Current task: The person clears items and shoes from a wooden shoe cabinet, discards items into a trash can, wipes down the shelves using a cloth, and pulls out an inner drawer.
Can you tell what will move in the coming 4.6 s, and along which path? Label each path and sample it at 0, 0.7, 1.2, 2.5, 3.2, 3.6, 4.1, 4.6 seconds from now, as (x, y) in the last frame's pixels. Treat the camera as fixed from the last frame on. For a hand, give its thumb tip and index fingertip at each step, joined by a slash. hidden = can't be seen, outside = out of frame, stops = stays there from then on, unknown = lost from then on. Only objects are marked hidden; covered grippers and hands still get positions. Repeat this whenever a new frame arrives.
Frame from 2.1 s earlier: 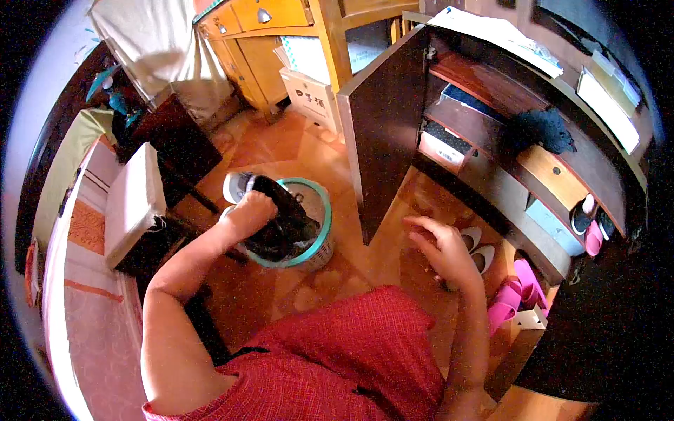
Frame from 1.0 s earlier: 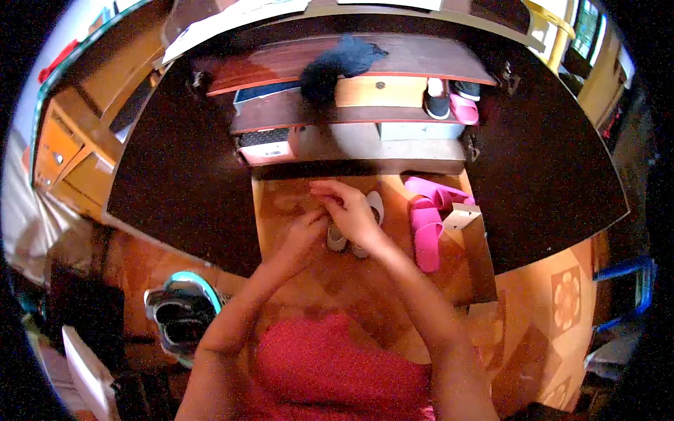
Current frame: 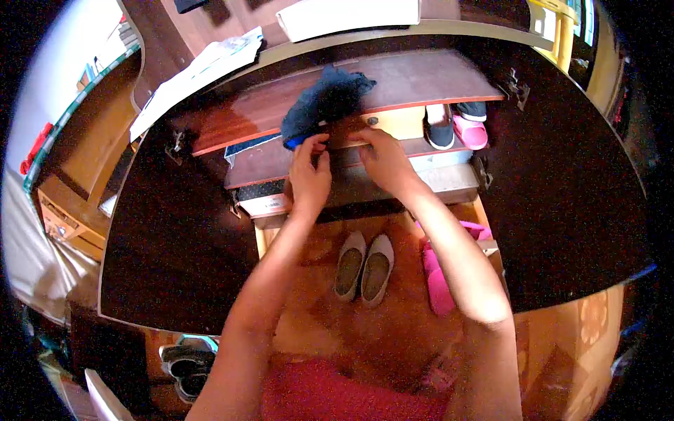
dark blue cloth: (324, 101) (330, 92) (420, 75) (447, 62) (468, 87) (458, 87) (380, 88) (424, 86)
left hand: (321, 151)/(323, 136) (341, 100)/(335, 85) (424, 87)/(421, 75) (464, 69)/(451, 58) (468, 97)/(471, 83) (460, 95)/(452, 82) (400, 97)/(391, 87) (418, 109)/(436, 91)
right hand: (363, 148)/(354, 135) (435, 152)/(426, 144) (468, 156)/(460, 146) (487, 149)/(477, 143) (489, 138)/(482, 127) (481, 138)/(473, 128) (477, 140)/(469, 130) (485, 144)/(477, 134)

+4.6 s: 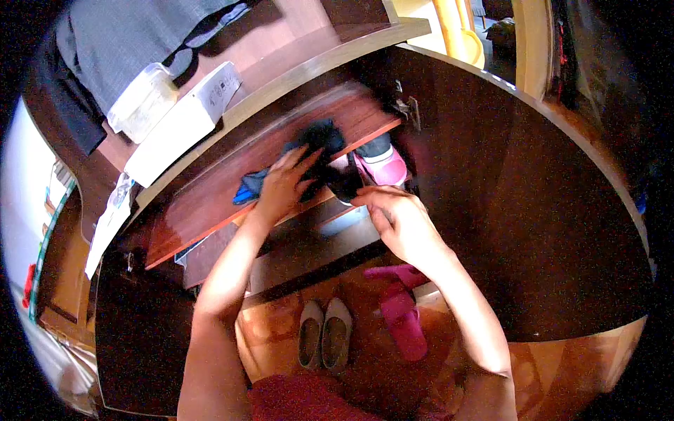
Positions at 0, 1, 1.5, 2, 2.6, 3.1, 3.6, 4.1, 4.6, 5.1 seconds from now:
dark blue cloth: (297, 158) (227, 207) (302, 142) (265, 175) (283, 170) (258, 173) (258, 174) (266, 161) (245, 176) (307, 135)
left hand: (309, 180)/(320, 151) (250, 183)/(239, 165) (322, 127)/(308, 107) (243, 210)/(241, 189) (230, 235)/(229, 218) (224, 249)/(215, 229) (228, 267)/(215, 249) (205, 256)/(188, 234) (213, 254)/(195, 229) (209, 257)/(193, 232)
right hand: (375, 209)/(361, 200) (319, 246)/(306, 237) (343, 234)/(328, 219) (306, 216)/(296, 195) (286, 166)/(288, 144) (231, 195)/(226, 191) (251, 178)/(247, 165) (260, 157)/(257, 148) (234, 169)/(229, 159) (298, 125)/(294, 119)

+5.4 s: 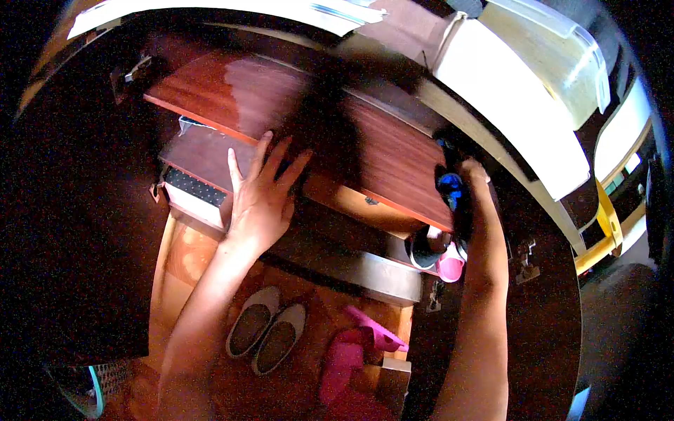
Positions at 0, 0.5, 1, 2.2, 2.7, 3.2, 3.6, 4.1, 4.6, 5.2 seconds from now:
dark blue cloth: (453, 179) (470, 190) (453, 178) (467, 193) (477, 198) (469, 217) (481, 226) stops
small round metal piece: hidden hidden hidden hidden hidden hidden hidden (445, 273) (433, 290) (316, 413)
left hand: (285, 194)/(306, 152) (286, 200)/(305, 153) (281, 204)/(298, 153) (273, 208)/(295, 155) (272, 210)/(294, 158) (355, 253)/(365, 234) (365, 260)/(378, 246) (417, 282)/(428, 262) (421, 291)/(426, 275) outside/(297, 391)
right hand: (457, 158)/(466, 148) (480, 168)/(483, 174) (465, 170)/(466, 166) (483, 170)/(482, 166) (493, 200)/(498, 203) (477, 210)/(485, 197) (445, 233)/(448, 221) (458, 277)/(448, 268) (449, 297)/(435, 291) (346, 406)/outside

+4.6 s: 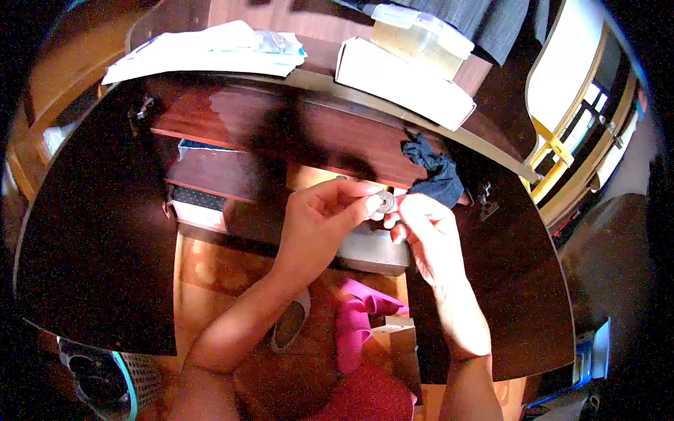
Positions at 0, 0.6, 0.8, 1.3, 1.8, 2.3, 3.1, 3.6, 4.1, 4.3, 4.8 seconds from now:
dark blue cloth: (434, 171) (434, 171) (434, 171) (434, 171) (434, 171) (434, 171) (434, 171) (434, 171) (372, 165) (381, 164) (422, 177)
small round metal piece: (384, 202) (278, 235) (160, 262) hidden hidden hidden hidden hidden hidden hidden hidden
left hand: (372, 201)/(374, 192) (252, 249)/(262, 215) (141, 288)/(141, 247) unknown
right hand: (400, 206)/(388, 205) (307, 246)/(304, 233) (198, 281)/(173, 243) unknown

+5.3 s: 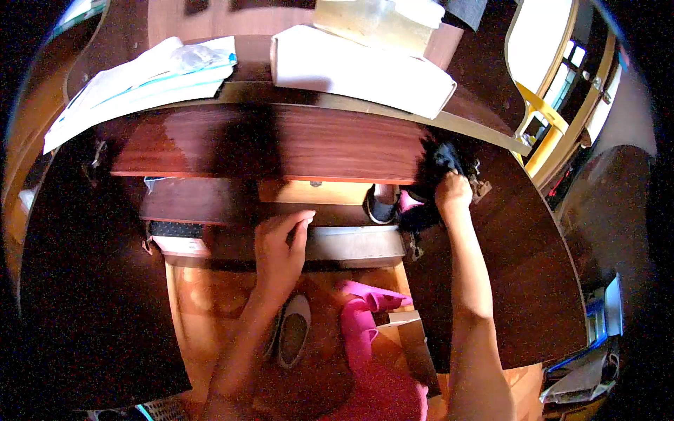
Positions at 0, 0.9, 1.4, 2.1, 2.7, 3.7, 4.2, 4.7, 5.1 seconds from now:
dark blue cloth: (434, 179) (277, 155) (201, 136) (161, 140) (208, 256) (255, 281) (284, 309) (311, 363) (309, 295)
light wooden box with metal handle: (314, 192) (314, 192) (314, 192) (314, 192) (314, 192) (314, 192) (314, 192) (314, 192) (264, 209)
left hand: (303, 221)/(307, 214) (193, 212)/(188, 195) (184, 211)/(182, 200) (168, 218)/(162, 206) (181, 236)/(183, 226) (213, 237)/(216, 228) (205, 230)/(208, 220) (208, 233)/(196, 213) (192, 239)/(181, 214)
right hand: (445, 180)/(449, 179) (277, 152)/(265, 126) (223, 128)/(210, 120) (170, 151)/(159, 143) (195, 253)/(205, 227) (247, 242)/(256, 238) (274, 286)/(280, 268) (301, 348)/(310, 321) (296, 284)/(336, 240)

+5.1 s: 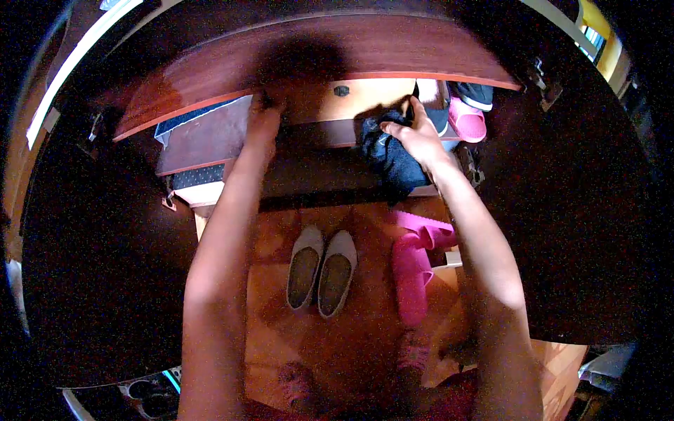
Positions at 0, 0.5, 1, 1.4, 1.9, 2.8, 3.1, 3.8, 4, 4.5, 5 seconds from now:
dark blue cloth: (395, 153) (393, 148) (428, 186) (431, 179) (461, 271) (490, 390) (470, 385) (449, 417) outside outside (498, 413)
light wooden box with metal handle: (343, 100) (342, 101) (364, 117) (363, 121) (370, 165) (433, 238) (413, 273) (405, 331) (410, 343) (467, 375) (494, 360)
left hand: (283, 99)/(272, 85) (287, 107)/(266, 83) (303, 124)/(286, 107) (291, 97)/(294, 102) (288, 204)/(283, 184) (321, 337)/(296, 278) (353, 340)/(316, 296) (347, 386)/(315, 350) (348, 394)/(322, 355) (408, 405)/(410, 368) (448, 404)/(455, 373)
right hand: (386, 126)/(415, 98) (384, 112)/(416, 95) (422, 151)/(434, 128) (422, 146)/(430, 121) (451, 237)/(464, 189) (509, 365)/(546, 304) (472, 371)/(502, 319) (453, 405)/(485, 364) (447, 416)/(479, 380) outside/(509, 408) (509, 400)/(532, 381)

